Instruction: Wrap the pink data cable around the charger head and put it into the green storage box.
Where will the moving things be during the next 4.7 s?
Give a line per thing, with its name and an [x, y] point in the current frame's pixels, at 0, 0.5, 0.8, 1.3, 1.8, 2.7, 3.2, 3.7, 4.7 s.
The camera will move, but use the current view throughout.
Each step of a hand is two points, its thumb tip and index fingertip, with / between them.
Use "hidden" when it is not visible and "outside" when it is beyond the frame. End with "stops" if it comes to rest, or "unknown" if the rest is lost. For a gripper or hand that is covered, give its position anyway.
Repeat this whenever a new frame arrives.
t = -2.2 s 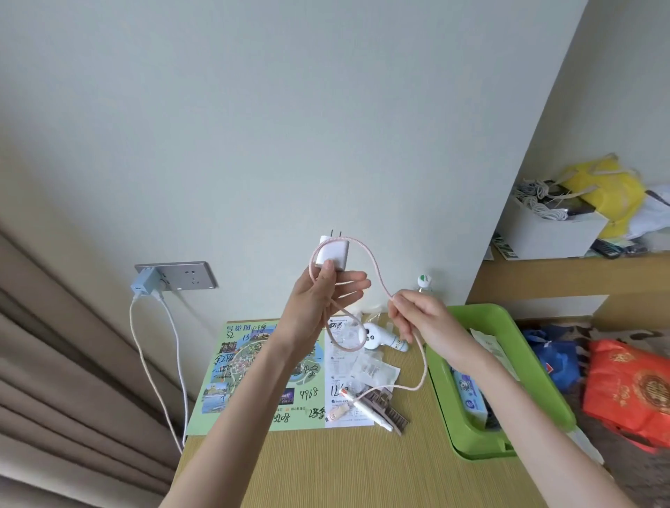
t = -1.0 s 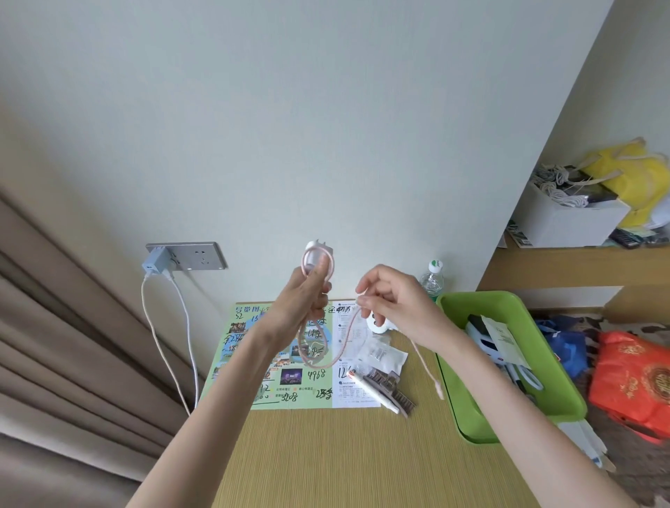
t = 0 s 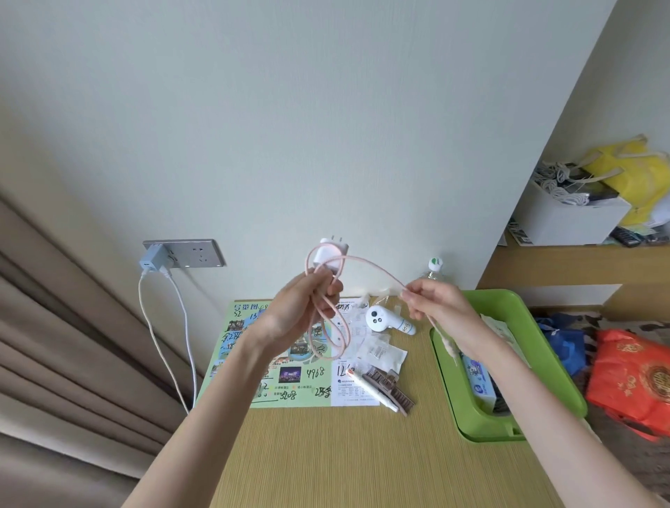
white charger with pink cable: [329, 260] [356, 278] [356, 264] [349, 260] [336, 282] [353, 343] [356, 409] [354, 351] [394, 337]
left hand: [332, 272]/[337, 283] [355, 285]/[360, 296] [356, 271]/[370, 280] [353, 267]/[364, 276] [345, 285]/[354, 293] [337, 292]/[371, 330] [402, 394]/[379, 423] [372, 320]/[367, 341] [402, 344]/[398, 352]
right hand: [402, 295]/[400, 301] [404, 266]/[388, 275] [379, 300]/[389, 328] [363, 300]/[345, 320] [365, 321]/[374, 345] [396, 331]/[424, 349] [388, 359]/[421, 372] [399, 334]/[390, 349] [406, 333]/[406, 366]

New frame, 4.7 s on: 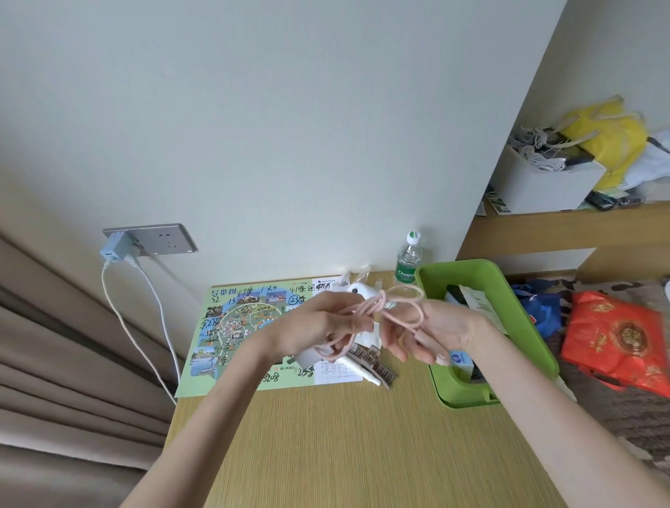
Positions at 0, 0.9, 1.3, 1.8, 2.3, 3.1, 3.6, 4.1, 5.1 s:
white charger with pink cable: [366, 314] [356, 292] [370, 294] [372, 294] [368, 306] [394, 309] [453, 293] [478, 275] [453, 288]
left hand: [373, 321]/[370, 329] [350, 290]/[345, 289] [365, 298]/[370, 290] [363, 295]/[365, 285] [389, 310]/[364, 308] [407, 312]/[389, 308] [454, 304]/[450, 303] [465, 266]/[461, 267] [360, 351]/[373, 332]
right hand: [379, 309]/[380, 342] [383, 286]/[376, 284] [387, 276]/[373, 285] [383, 287]/[375, 288] [384, 290]/[378, 287] [418, 301]/[409, 298] [507, 279]/[496, 280] [508, 298]/[515, 295] [407, 340]/[400, 334]

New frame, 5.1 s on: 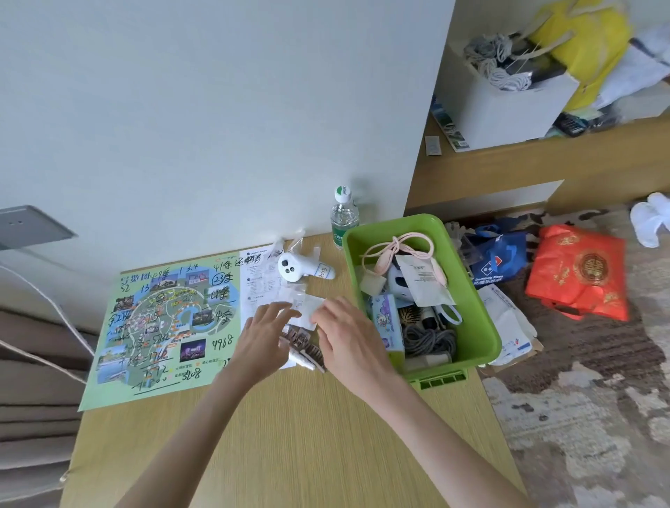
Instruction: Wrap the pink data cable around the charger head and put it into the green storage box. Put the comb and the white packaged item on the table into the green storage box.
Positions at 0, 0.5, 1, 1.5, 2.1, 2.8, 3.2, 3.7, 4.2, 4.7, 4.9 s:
brown hair claw comb: [305, 345] [309, 358] [258, 335] [213, 366] [230, 358] [245, 340] [318, 301] [430, 305] [294, 423] stops
white pen: [299, 358] [299, 358] [299, 358] [240, 424] [305, 290] [315, 309] [445, 278] [460, 328] [325, 422] stops
white packet: [305, 308] [305, 308] [305, 308] [305, 308] [286, 308] [280, 338] [415, 306] [439, 341] stops
green storage box: [419, 299] [419, 299] [419, 299] [419, 299] [419, 299] [419, 299] [419, 299] [419, 299] [413, 304] [406, 301] [378, 299]
left hand: [282, 340]/[298, 314] [306, 359]/[303, 339] [254, 331]/[250, 337] [201, 362]/[196, 360] [217, 349]/[218, 357] [230, 334]/[233, 341] [309, 298]/[306, 299] [424, 290]/[409, 289] [382, 282]/[364, 277] [353, 287]/[346, 283] [315, 283]/[308, 283]
right hand: [324, 331]/[315, 324] [327, 358]/[325, 351] [297, 355]/[300, 345] [246, 425]/[249, 410] [297, 311]/[312, 292] [305, 336]/[322, 331] [443, 296]/[453, 308] [477, 294]/[471, 285] [469, 288]/[470, 283] [469, 287]/[469, 289] [439, 284]/[440, 288]

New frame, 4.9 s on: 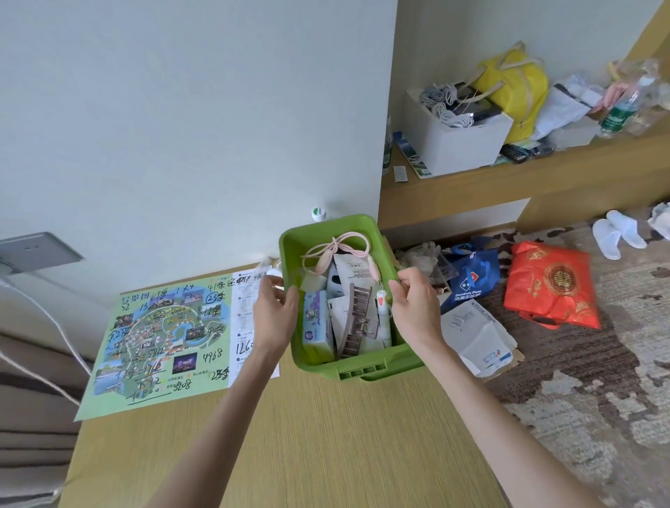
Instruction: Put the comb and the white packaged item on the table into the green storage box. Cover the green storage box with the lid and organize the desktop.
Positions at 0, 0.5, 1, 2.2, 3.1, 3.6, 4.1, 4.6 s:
green storage box: [347, 296] [265, 378] [268, 383] [271, 387] [283, 432] [287, 437] stops
green box lid: [341, 342] [341, 342] [341, 342] [290, 368] [257, 381] [254, 387] [257, 386] [273, 383]
left hand: [293, 284]/[287, 286] [211, 363]/[205, 368] [208, 380]/[202, 385] [225, 386]/[217, 375] [208, 396]/[195, 373] [207, 412]/[196, 389] [204, 401]/[192, 379] [226, 334]/[217, 304]
right hand: [395, 281]/[397, 284] [318, 362]/[320, 368] [351, 378]/[360, 367] [328, 381]/[329, 394] [326, 411]/[336, 435] [326, 426]/[316, 378] [319, 413]/[314, 369] [284, 326]/[289, 294]

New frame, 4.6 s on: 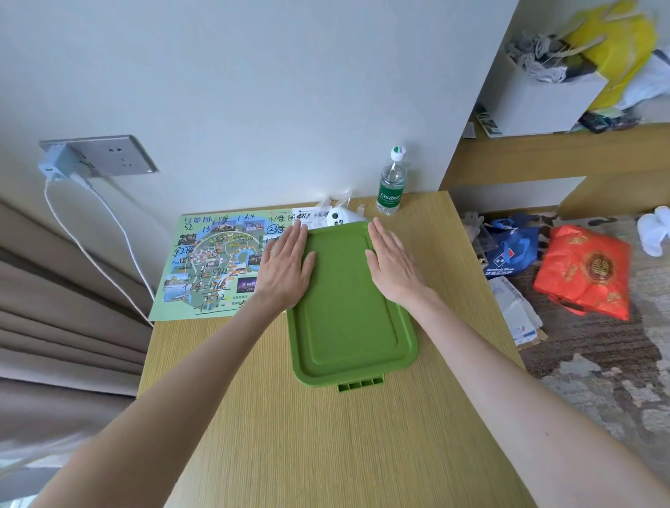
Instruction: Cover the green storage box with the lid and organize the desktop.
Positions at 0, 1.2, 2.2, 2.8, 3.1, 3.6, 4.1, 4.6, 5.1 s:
green storage box: [354, 356] [357, 325] [332, 358] [328, 359] [298, 334] [226, 267] [218, 250] [225, 242] [217, 239]
green box lid: [349, 305] [352, 307] [330, 334] [327, 335] [289, 301] [206, 226] [199, 212] [205, 202] [198, 196]
left hand: [311, 251]/[301, 223] [316, 234]/[292, 255] [254, 304]/[251, 325] [247, 304]/[249, 334] [206, 289]/[213, 310] [133, 217]/[141, 246] [132, 199]/[143, 221] [137, 193]/[149, 213] [125, 175]/[127, 182]
right hand: [368, 251]/[373, 222] [399, 284]/[407, 296] [382, 291]/[403, 277] [399, 327]/[406, 328] [361, 277]/[369, 282] [264, 205]/[273, 218] [250, 195]/[263, 202] [255, 180]/[264, 189] [251, 166]/[266, 167]

